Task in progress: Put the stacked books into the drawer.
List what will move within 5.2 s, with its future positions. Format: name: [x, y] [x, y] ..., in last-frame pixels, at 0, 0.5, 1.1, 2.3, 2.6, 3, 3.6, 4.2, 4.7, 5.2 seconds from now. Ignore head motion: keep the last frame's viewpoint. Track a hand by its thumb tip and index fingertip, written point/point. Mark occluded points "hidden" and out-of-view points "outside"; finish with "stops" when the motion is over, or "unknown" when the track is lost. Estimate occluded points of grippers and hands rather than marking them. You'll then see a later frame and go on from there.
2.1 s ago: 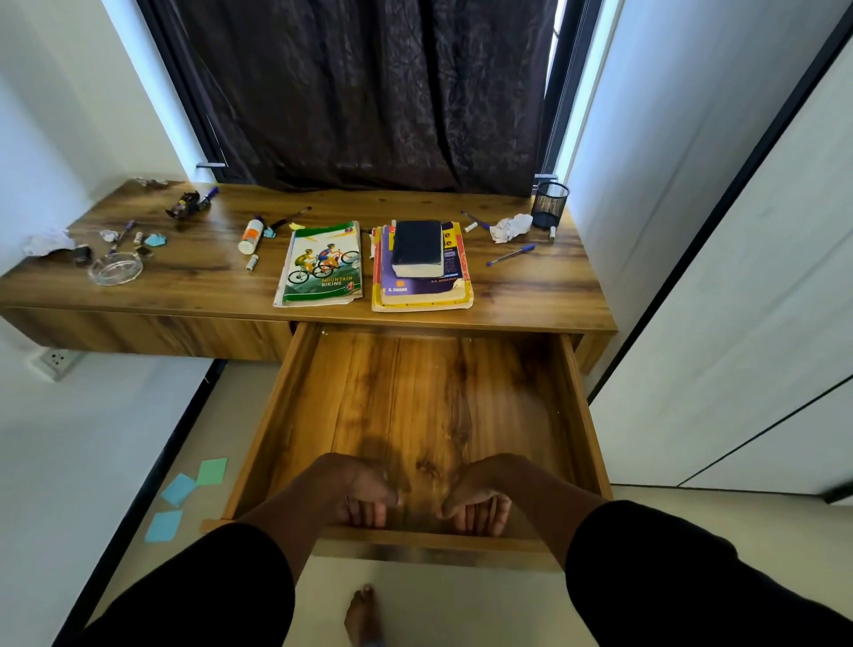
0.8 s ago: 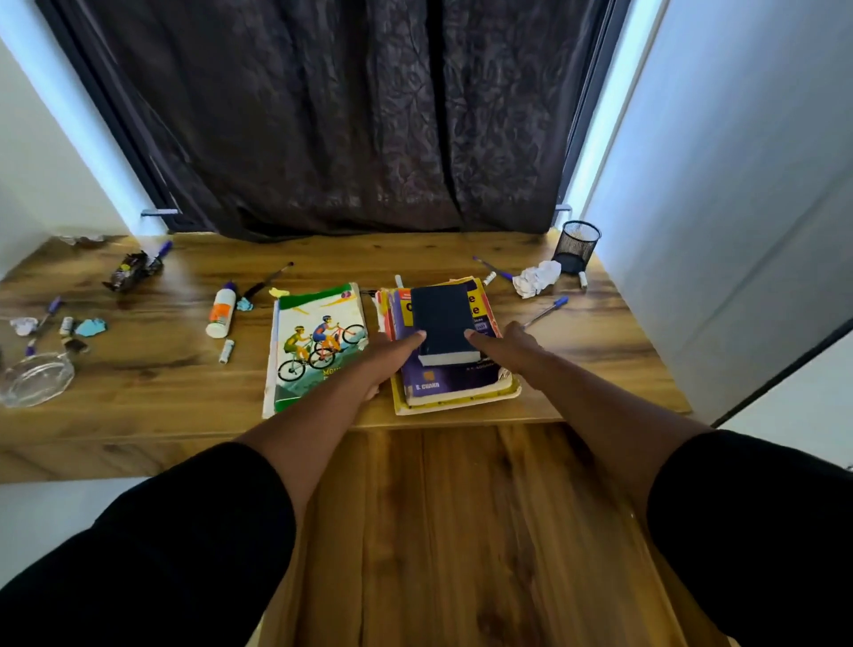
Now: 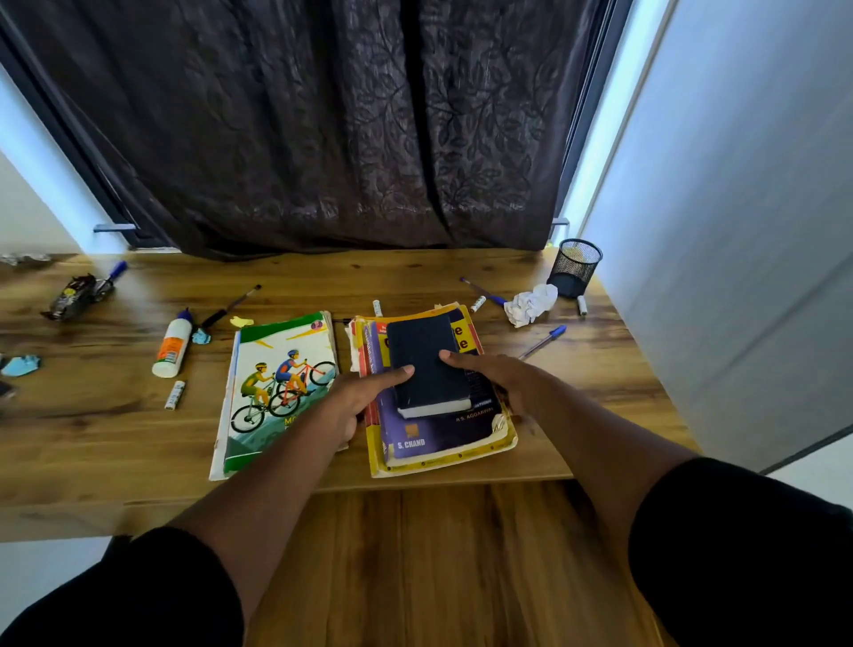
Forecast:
book stack with dark diary on top: [432, 387] [429, 379] [479, 421] outside outside outside outside outside outside outside
left hand: [416, 372]/[389, 378] [419, 375]/[396, 372] [479, 431]/[447, 405] outside outside outside outside outside outside outside/[504, 643]
right hand: [438, 362]/[452, 370] [445, 364]/[450, 366] [521, 426]/[514, 399] outside outside outside/[529, 559] outside/[562, 575] [558, 636]/[561, 581] [531, 610]/[535, 538] [530, 615]/[542, 559]

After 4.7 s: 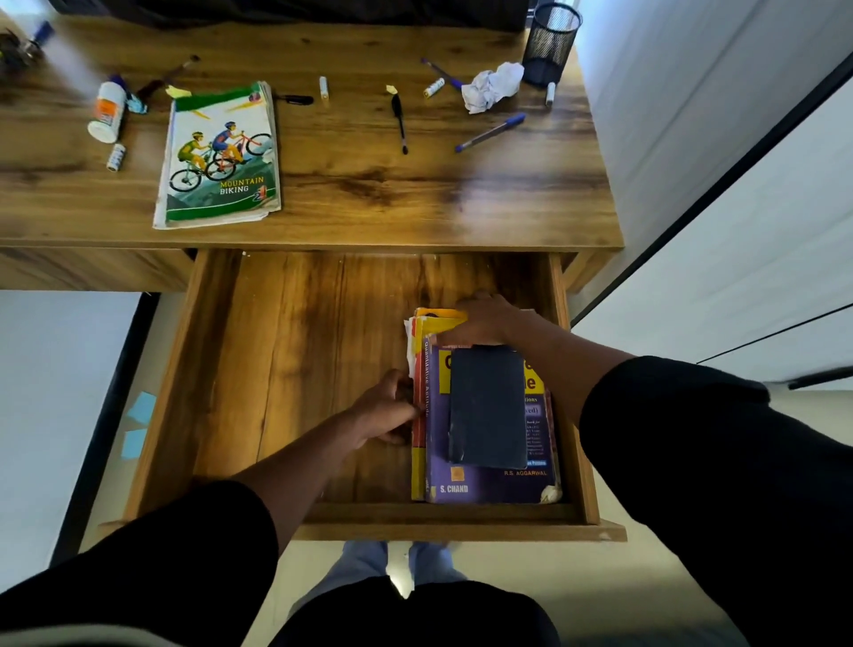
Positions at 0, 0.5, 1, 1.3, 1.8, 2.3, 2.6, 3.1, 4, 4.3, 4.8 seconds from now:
green mountain biking notebook stack: [220, 156] [220, 156] [220, 156] [220, 156] [220, 156] [220, 156] [220, 156] [217, 159] [219, 190] [271, 233] [309, 290]
left hand: [421, 411]/[415, 379] [422, 409]/[411, 371] [412, 417]/[411, 396] [416, 415]/[413, 394] [433, 428]/[428, 388] [381, 351]/[379, 334] [200, 227]/[200, 216] [172, 181]/[157, 176] [174, 249]/[177, 204] [222, 279]/[236, 244] [278, 324]/[283, 300]
right hand: [431, 344]/[456, 309] [431, 348]/[458, 323] [451, 358]/[461, 321] [459, 359]/[470, 334] [459, 360]/[470, 334] [381, 301]/[400, 296] [267, 210]/[280, 188] [259, 178]/[282, 167] [243, 211]/[242, 187] [287, 257]/[287, 230] [332, 313]/[332, 286]

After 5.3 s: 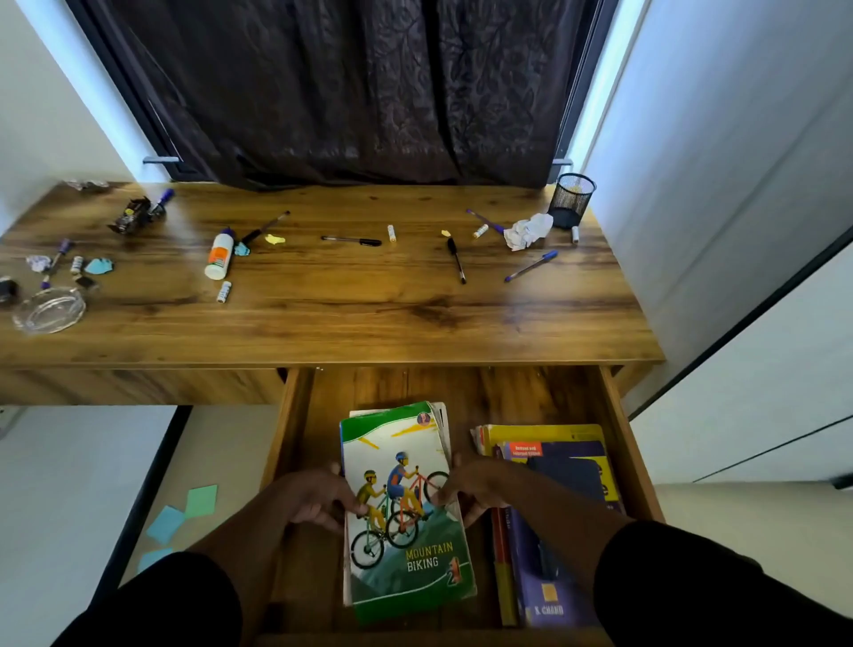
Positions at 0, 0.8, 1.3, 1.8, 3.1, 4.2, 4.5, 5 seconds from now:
wooden drawer: [460, 500] [460, 500] [460, 500] [460, 500] [455, 501] [451, 464] [452, 445] [447, 414]
green mountain biking notebook stack: [403, 510] [412, 525] [414, 516] [415, 519] [461, 431] stops
left hand: [364, 521]/[363, 494] [377, 495]/[363, 444] [373, 498]/[361, 453] [373, 499]/[359, 459] outside/[473, 624] [468, 579]/[464, 536] [467, 530]/[457, 464] [454, 441]/[435, 344]
right hand: [436, 505]/[436, 501] [447, 498]/[465, 458] [457, 511]/[469, 452] [460, 506]/[469, 471] outside/[472, 619] [491, 591]/[467, 531] [483, 531]/[456, 452] [470, 449]/[475, 352]

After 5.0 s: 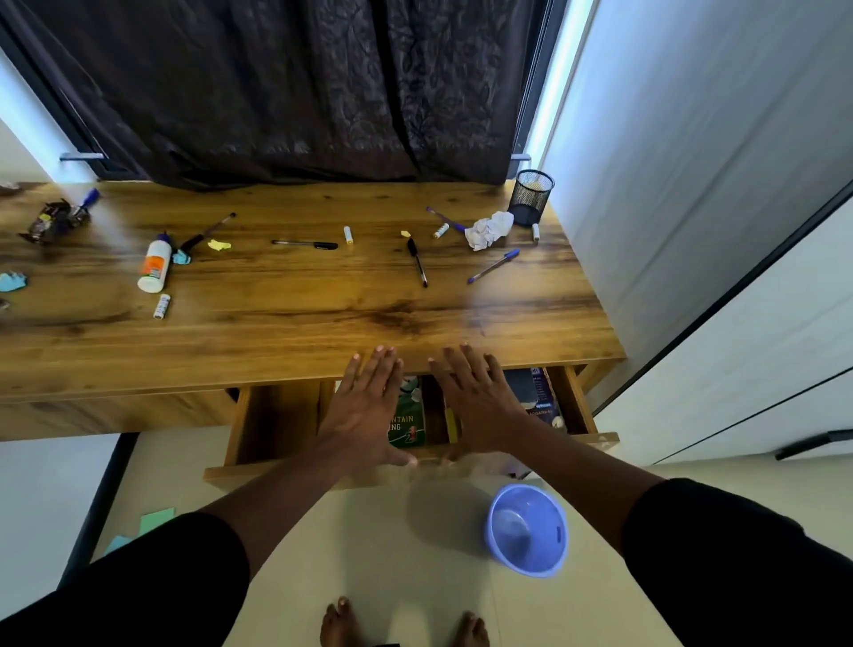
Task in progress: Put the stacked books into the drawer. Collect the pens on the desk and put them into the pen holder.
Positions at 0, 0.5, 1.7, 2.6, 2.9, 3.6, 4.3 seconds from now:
wooden drawer: [413, 427] [417, 412] [411, 387] hidden hidden hidden hidden
blue pen: [493, 265] [493, 265] [493, 265] [493, 265] [493, 265] [470, 253] [371, 265]
left hand: [421, 456]/[397, 355] [414, 428]/[398, 345] [405, 366]/[408, 370] [415, 292]/[407, 282] [407, 291]/[400, 276] [420, 228]/[423, 232] [363, 214]/[380, 235]
right hand: [438, 462]/[439, 360] [437, 428]/[437, 353] [430, 379]/[433, 354] [447, 284]/[447, 274] [465, 254]/[466, 249] [468, 243]/[482, 232] [418, 262]/[425, 254]

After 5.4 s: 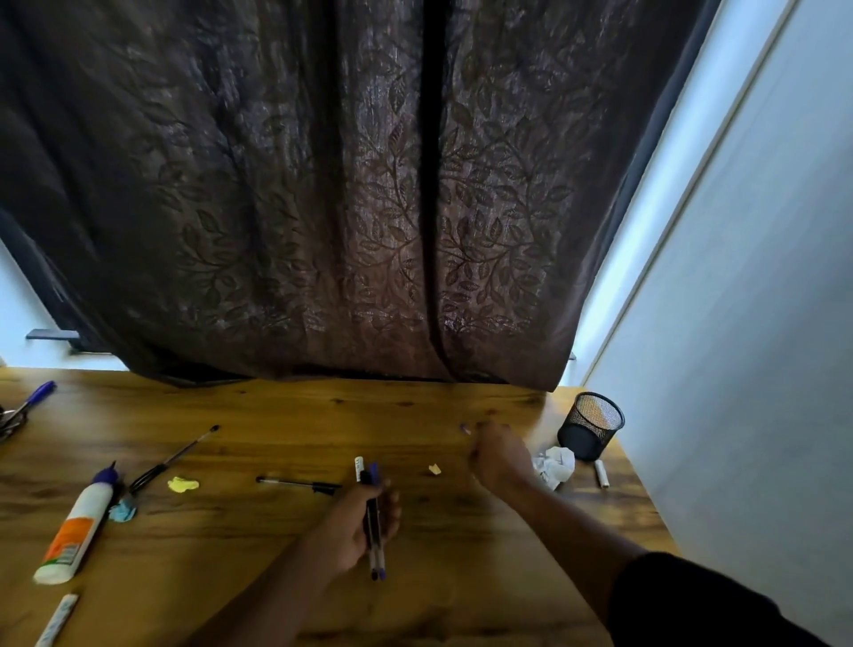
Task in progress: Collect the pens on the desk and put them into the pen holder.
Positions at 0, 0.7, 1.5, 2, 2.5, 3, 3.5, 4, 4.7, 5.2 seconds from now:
blue pen: [378, 520] [349, 524] hidden hidden hidden hidden hidden hidden hidden hidden
black pen: [369, 523] [339, 529] hidden hidden hidden hidden hidden hidden hidden hidden
blue pen: [469, 432] [426, 412] hidden hidden hidden hidden hidden hidden hidden hidden
black pen: [299, 484] [299, 484] [299, 484] [283, 476] [151, 557] hidden hidden hidden hidden hidden
black pen: [172, 460] [172, 460] [172, 460] [172, 460] [172, 460] [172, 460] [159, 465] [79, 494] hidden hidden
left hand: [383, 491]/[394, 494] [347, 483]/[367, 493] [308, 509]/[307, 524] [226, 528]/[230, 547] [126, 494]/[173, 502] [87, 502]/[79, 546] [49, 512]/[39, 543] [11, 448]/[91, 448] [60, 502]/[76, 527] [7, 478]/outside
right hand: [481, 451]/[474, 447] [447, 421]/[433, 412] [334, 469]/[326, 469] [303, 481]/[299, 478] [133, 558]/[145, 556] [165, 470]/[154, 468] [172, 456]/[160, 452] [70, 481]/[70, 461] [132, 492]/[102, 523] [48, 485]/[42, 502]

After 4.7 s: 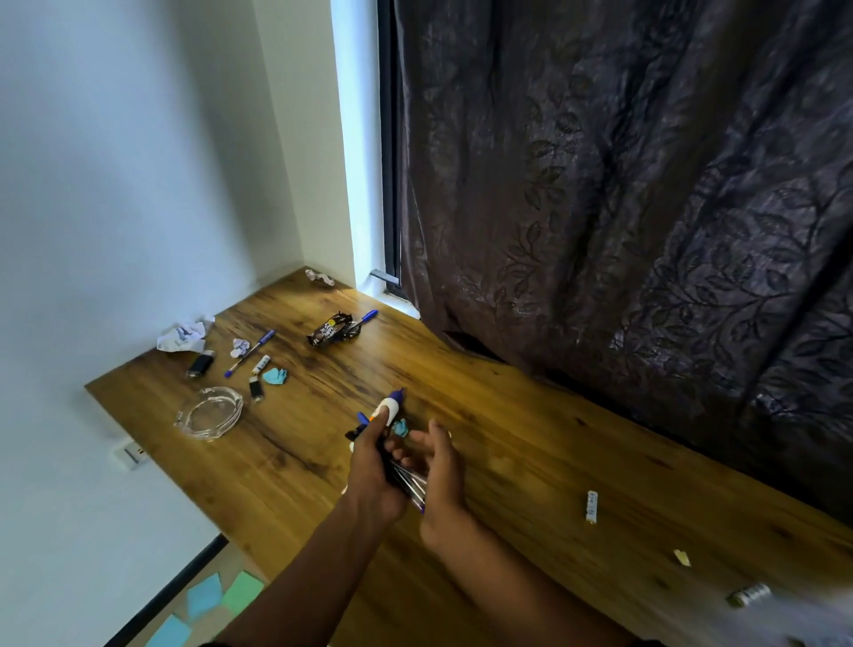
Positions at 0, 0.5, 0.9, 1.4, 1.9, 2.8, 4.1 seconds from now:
blue pen: [251, 352] [251, 352] [251, 352] [251, 352] [251, 352] [251, 352] [281, 364]
left hand: [393, 407]/[396, 430] [367, 374]/[354, 394] [332, 350]/[321, 360] [294, 349]/[295, 355] [297, 351]/[305, 363] [247, 336]/[252, 350] [211, 351]/[221, 360]
right hand: [429, 424]/[404, 434] [381, 389]/[374, 398] [370, 346]/[365, 338] [372, 327]/[357, 318] [371, 326]/[371, 326] [268, 329]/[262, 328] [270, 340]/[289, 329]

